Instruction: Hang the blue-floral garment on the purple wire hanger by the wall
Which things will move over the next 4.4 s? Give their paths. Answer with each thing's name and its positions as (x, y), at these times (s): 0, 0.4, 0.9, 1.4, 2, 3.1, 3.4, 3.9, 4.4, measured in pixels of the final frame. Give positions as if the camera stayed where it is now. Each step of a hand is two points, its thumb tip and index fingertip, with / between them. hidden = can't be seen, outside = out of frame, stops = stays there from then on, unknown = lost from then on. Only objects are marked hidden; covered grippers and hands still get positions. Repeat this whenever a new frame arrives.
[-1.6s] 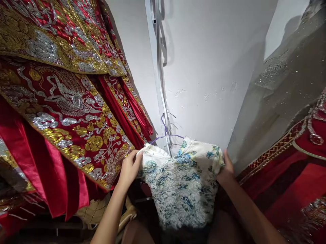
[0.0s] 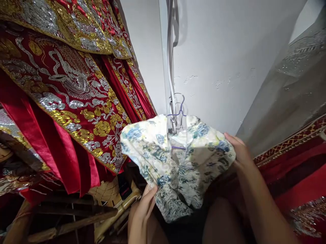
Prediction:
blue-floral white garment: (176, 166) (176, 170) (171, 170) (172, 161) (179, 164) (187, 157) (196, 177) (187, 197) (171, 183)
left hand: (156, 186)/(158, 175) (168, 189)/(163, 178) (171, 190)/(166, 180) (179, 193)/(172, 187) (185, 189)/(184, 196) unknown

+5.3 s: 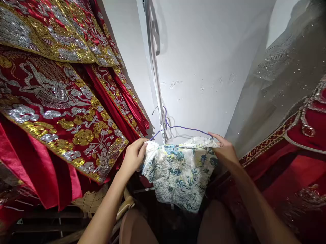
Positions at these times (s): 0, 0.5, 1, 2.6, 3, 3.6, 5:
blue-floral white garment: (179, 171) (176, 171) (173, 170) (160, 181) (157, 173) (161, 171) (156, 163)
purple wire hanger: (173, 134) (164, 135) (167, 135) (167, 143) (156, 139) stops
left hand: (147, 143)/(151, 143) (149, 139)/(150, 134) (132, 144)/(134, 146) unknown

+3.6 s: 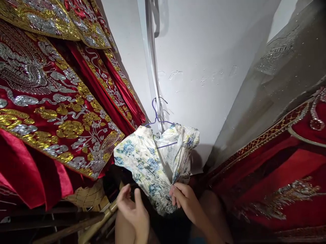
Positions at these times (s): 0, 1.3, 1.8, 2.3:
blue-floral white garment: (158, 166) (153, 158) (171, 163) (177, 194)
left hand: (140, 188)/(133, 184) (112, 144)/(114, 145) (154, 165)/(153, 163) (167, 169)/(171, 171)
right hand: (171, 186)/(170, 197) (164, 167)/(163, 176) (178, 181)/(179, 193) (170, 179)/(164, 179)

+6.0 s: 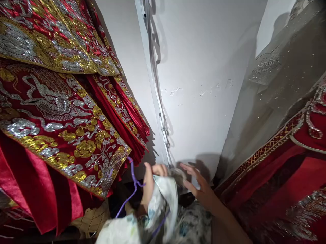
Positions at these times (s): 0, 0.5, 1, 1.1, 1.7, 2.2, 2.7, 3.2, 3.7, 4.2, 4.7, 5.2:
blue-floral white garment: (164, 217) (175, 190) (171, 197) (173, 185) (169, 180) (159, 175) (164, 177) (164, 170) (167, 172) (174, 177) (179, 166) (201, 201)
purple wire hanger: (140, 200) (186, 156) (166, 178) (176, 158) (168, 148) (171, 142) stops
right hand: (188, 184)/(181, 181) (231, 160)/(225, 165) (215, 161)/(211, 167) (225, 154)/(222, 159) (216, 157)/(210, 158) (175, 201)/(180, 212) (181, 191)/(192, 203) (178, 199)/(179, 211) (173, 143)/(172, 150) (171, 149)/(171, 159) (182, 178)/(184, 189) (188, 197)/(186, 188)

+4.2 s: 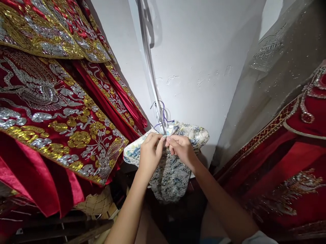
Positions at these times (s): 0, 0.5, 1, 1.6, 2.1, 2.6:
blue-floral white garment: (169, 164) (174, 155) (194, 184) (168, 182) (162, 169) (167, 171)
purple wire hanger: (163, 127) (163, 127) (163, 127) (163, 127) (163, 127) (172, 132)
right hand: (166, 139)/(166, 147) (177, 165)/(179, 175) (182, 181)/(181, 174) (172, 144)/(168, 140) (184, 153)/(188, 153) (186, 155)/(185, 155)

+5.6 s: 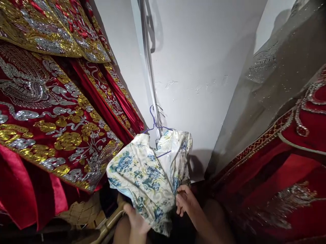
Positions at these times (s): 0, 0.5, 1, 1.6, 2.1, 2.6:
blue-floral white garment: (153, 176) (156, 171) (154, 169) (156, 170) (167, 162) (178, 198)
right hand: (176, 193)/(176, 196) (167, 195)/(170, 209) (162, 140)/(162, 148) (157, 153)/(160, 161) (171, 179)/(174, 191) (177, 177)/(164, 181)

